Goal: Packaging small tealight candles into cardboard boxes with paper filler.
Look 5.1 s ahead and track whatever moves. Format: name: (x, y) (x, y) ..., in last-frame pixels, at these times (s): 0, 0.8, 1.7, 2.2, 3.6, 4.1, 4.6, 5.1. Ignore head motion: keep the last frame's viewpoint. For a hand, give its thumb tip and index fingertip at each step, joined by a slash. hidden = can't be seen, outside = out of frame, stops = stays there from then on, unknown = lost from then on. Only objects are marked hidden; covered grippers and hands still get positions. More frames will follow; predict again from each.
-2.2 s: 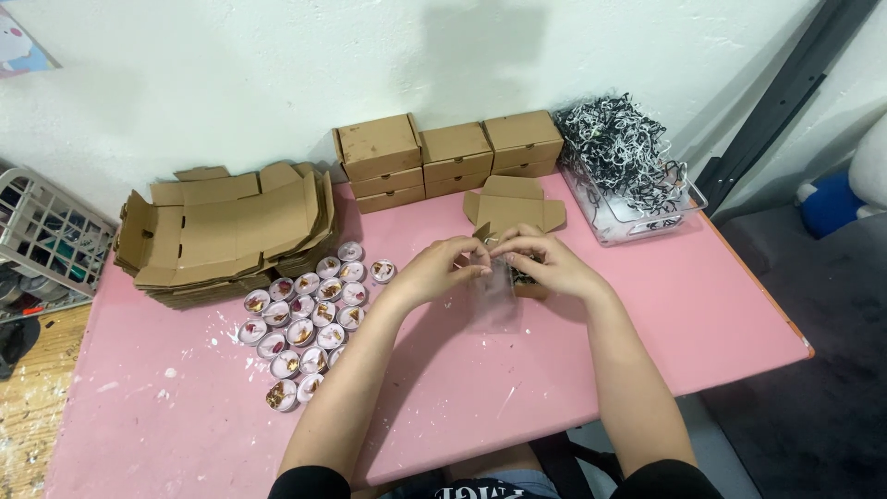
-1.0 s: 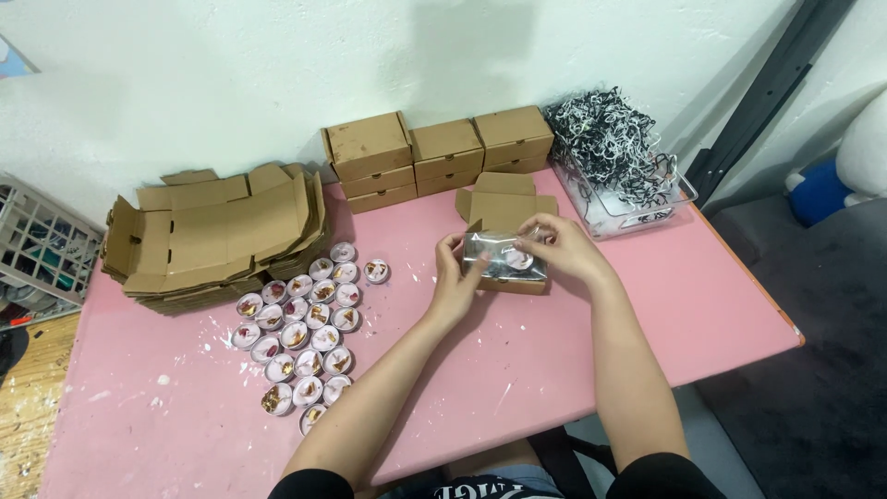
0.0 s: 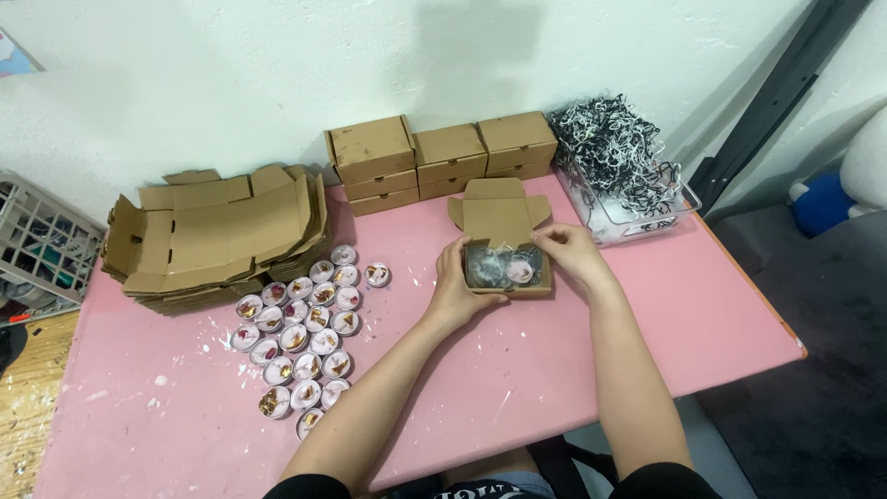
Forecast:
small brown cardboard box: (504, 258) (495, 253) (492, 252) (493, 252) (480, 217) (463, 135) (453, 134) (453, 134)
left hand: (506, 302)/(468, 238) (499, 286)/(426, 233) (490, 268)/(443, 230) (469, 253)/(457, 231) (457, 245)/(435, 220) (418, 189)/(396, 145) (422, 192)/(398, 139) (343, 214)/(311, 190)
right hand: (534, 238)/(531, 240) (524, 244)/(529, 209) (510, 255)/(510, 224) (510, 252)/(505, 228) (523, 221)/(521, 204) (497, 131)/(502, 122) (491, 141)/(513, 107) (477, 172)/(500, 114)

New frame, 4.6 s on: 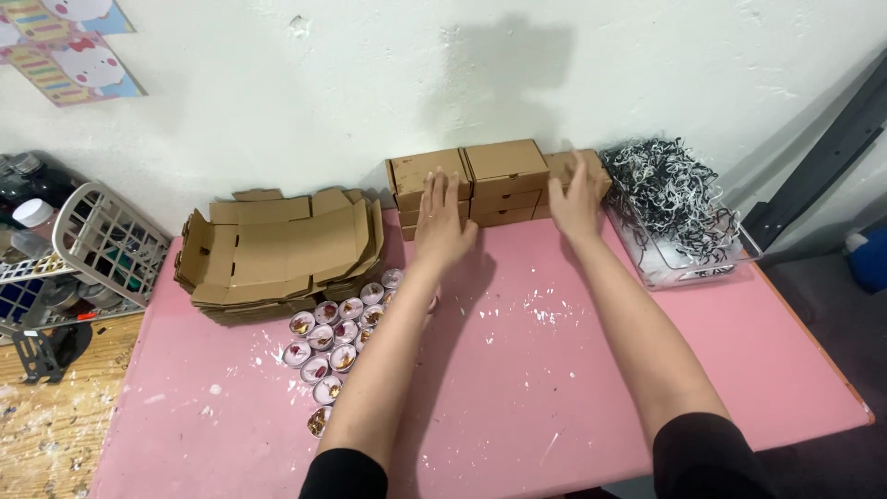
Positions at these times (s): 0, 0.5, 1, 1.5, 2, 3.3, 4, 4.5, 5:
foldable brown cardboard box blank: (277, 247) (277, 247) (278, 249) (290, 250) (288, 240) (556, 265) (533, 287) (530, 287) (535, 294)
left hand: (471, 222)/(451, 171) (392, 238)/(363, 214) (363, 222)/(358, 229) (376, 219)/(373, 227) (339, 194)/(336, 180) (525, 302)/(495, 257) (531, 323)/(494, 268) (528, 317)/(493, 268) (531, 379)/(512, 271)
right hand: (541, 176)/(564, 145) (524, 205)/(551, 151) (482, 213)/(516, 167) (494, 214)/(508, 166) (486, 211)/(506, 160) (583, 244)/(596, 229) (581, 258)/(584, 251) (584, 332)/(567, 252) (546, 334)/(538, 264)

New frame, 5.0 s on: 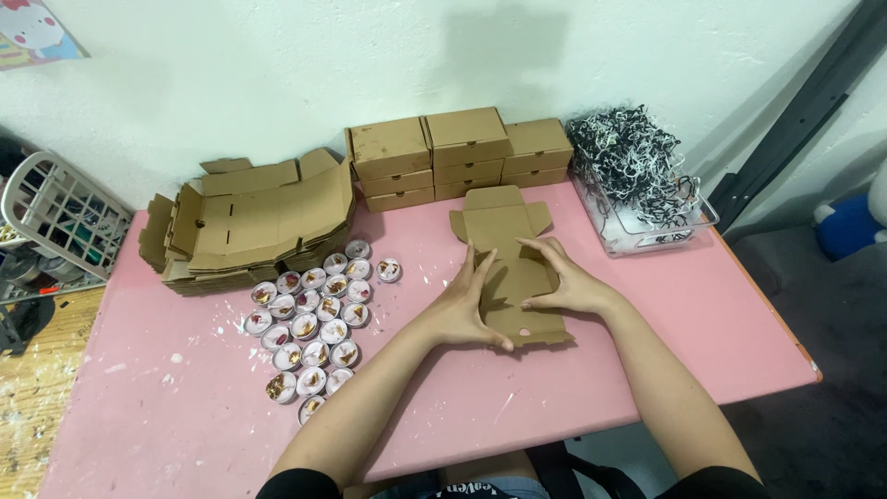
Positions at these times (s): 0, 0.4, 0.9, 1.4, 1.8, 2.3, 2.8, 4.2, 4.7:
foldable brown cardboard box blank: (511, 270) (512, 270) (508, 257) (507, 257) (510, 257) (518, 255) stops
handful of black and white shredded paper: hidden hidden hidden hidden hidden hidden (679, 194) (526, 215) (525, 247)
left hand: (507, 355)/(490, 247) (504, 349)/(492, 256) (506, 302)/(491, 261) (503, 298)/(493, 297) (503, 298)/(494, 301) (505, 286)/(502, 257) (622, 234)/(625, 192) (526, 198)/(529, 203) (501, 237)/(499, 231)
right hand: (523, 310)/(516, 241) (525, 305)/(516, 244) (536, 269)/(527, 242) (530, 308)/(533, 293) (530, 311)/(538, 305) (655, 198)/(693, 162) (671, 197)/(677, 181) (660, 218)/(690, 170) (545, 254)/(541, 245)

